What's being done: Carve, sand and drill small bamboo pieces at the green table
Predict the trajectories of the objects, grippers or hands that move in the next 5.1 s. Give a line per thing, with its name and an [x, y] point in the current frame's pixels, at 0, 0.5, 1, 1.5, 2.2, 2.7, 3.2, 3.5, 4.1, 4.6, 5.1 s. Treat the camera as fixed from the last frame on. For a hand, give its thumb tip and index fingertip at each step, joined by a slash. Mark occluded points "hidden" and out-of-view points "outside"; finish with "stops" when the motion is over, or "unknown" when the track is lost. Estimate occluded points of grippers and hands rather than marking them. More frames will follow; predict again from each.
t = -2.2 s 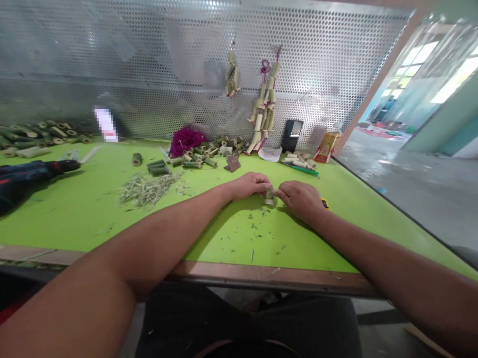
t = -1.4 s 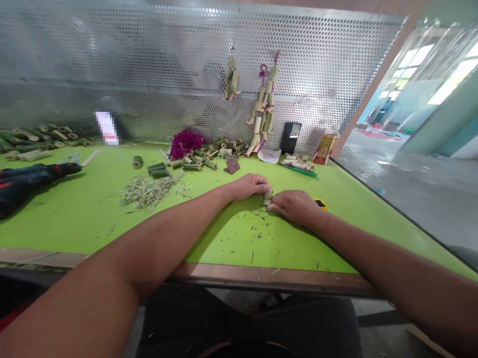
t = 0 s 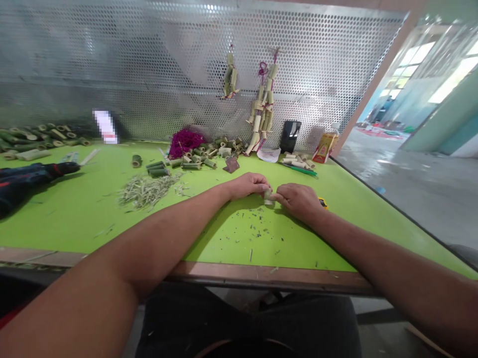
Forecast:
black and yellow utility knife: [278, 194] [277, 194] [278, 192] [276, 198] [278, 193] [278, 195] [278, 196] [278, 195] [280, 201] [290, 204] [288, 202]
right hand: [271, 195]/[280, 202] [270, 194]/[278, 201] [273, 188]/[281, 196] [267, 203]/[277, 207] [272, 190]/[282, 199] [272, 196]/[280, 202] [271, 200]/[277, 202] [269, 200]/[277, 203] [268, 209]/[280, 202] [283, 195]/[281, 200] [293, 209]/[289, 204]

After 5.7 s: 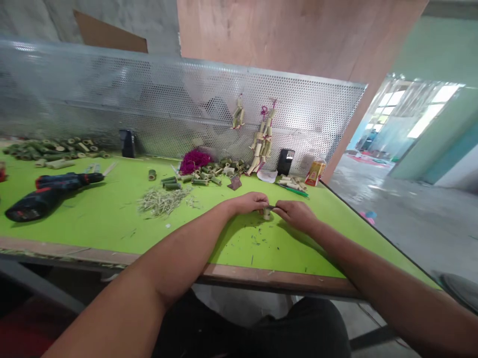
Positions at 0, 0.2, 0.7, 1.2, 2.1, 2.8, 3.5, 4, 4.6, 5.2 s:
black and yellow utility knife: [276, 208] [275, 208] [275, 209] [276, 211] [281, 209] [275, 207] [274, 209] [277, 213] [278, 212] [286, 221]
right hand: [274, 209]/[280, 213] [273, 210]/[279, 214] [272, 210]/[278, 216] [269, 215]/[278, 216] [272, 211]/[281, 212] [272, 207]/[278, 213] [269, 212]/[274, 215] [266, 217]/[277, 218] [272, 212]/[277, 214] [290, 226]/[280, 218]

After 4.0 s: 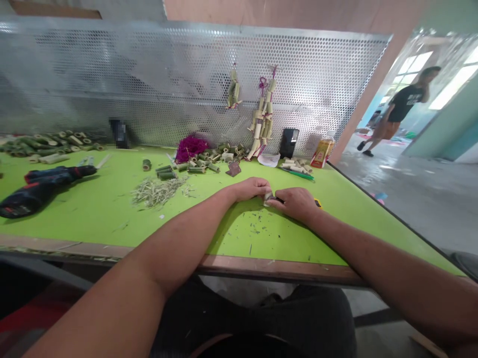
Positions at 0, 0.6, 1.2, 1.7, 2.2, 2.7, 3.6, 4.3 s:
black and yellow utility knife: [279, 199] [279, 198] [289, 207] [281, 193] [278, 194] [274, 206] [278, 195] [278, 194]
right hand: [267, 204]/[279, 204] [273, 198]/[279, 200] [293, 213]/[282, 204] [281, 195]/[280, 196] [276, 195]/[283, 200] [270, 207]/[278, 209] [274, 196]/[281, 200] [274, 195]/[282, 200]

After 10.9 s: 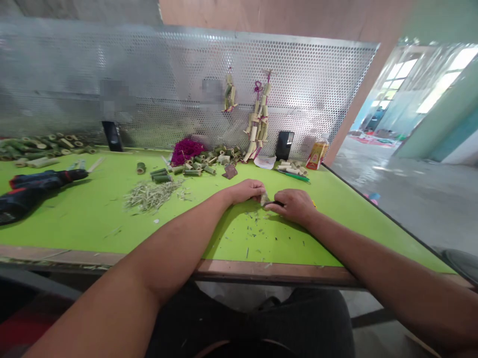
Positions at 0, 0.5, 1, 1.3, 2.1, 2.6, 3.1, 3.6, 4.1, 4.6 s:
right hand: [267, 207]/[279, 207] [271, 198]/[278, 203] [269, 199]/[277, 204] [268, 202]/[276, 205] [268, 204]/[276, 204] [270, 200]/[275, 202] [269, 202]/[275, 204] [267, 201]/[278, 204] [270, 198]/[277, 203] [272, 197]/[278, 203]

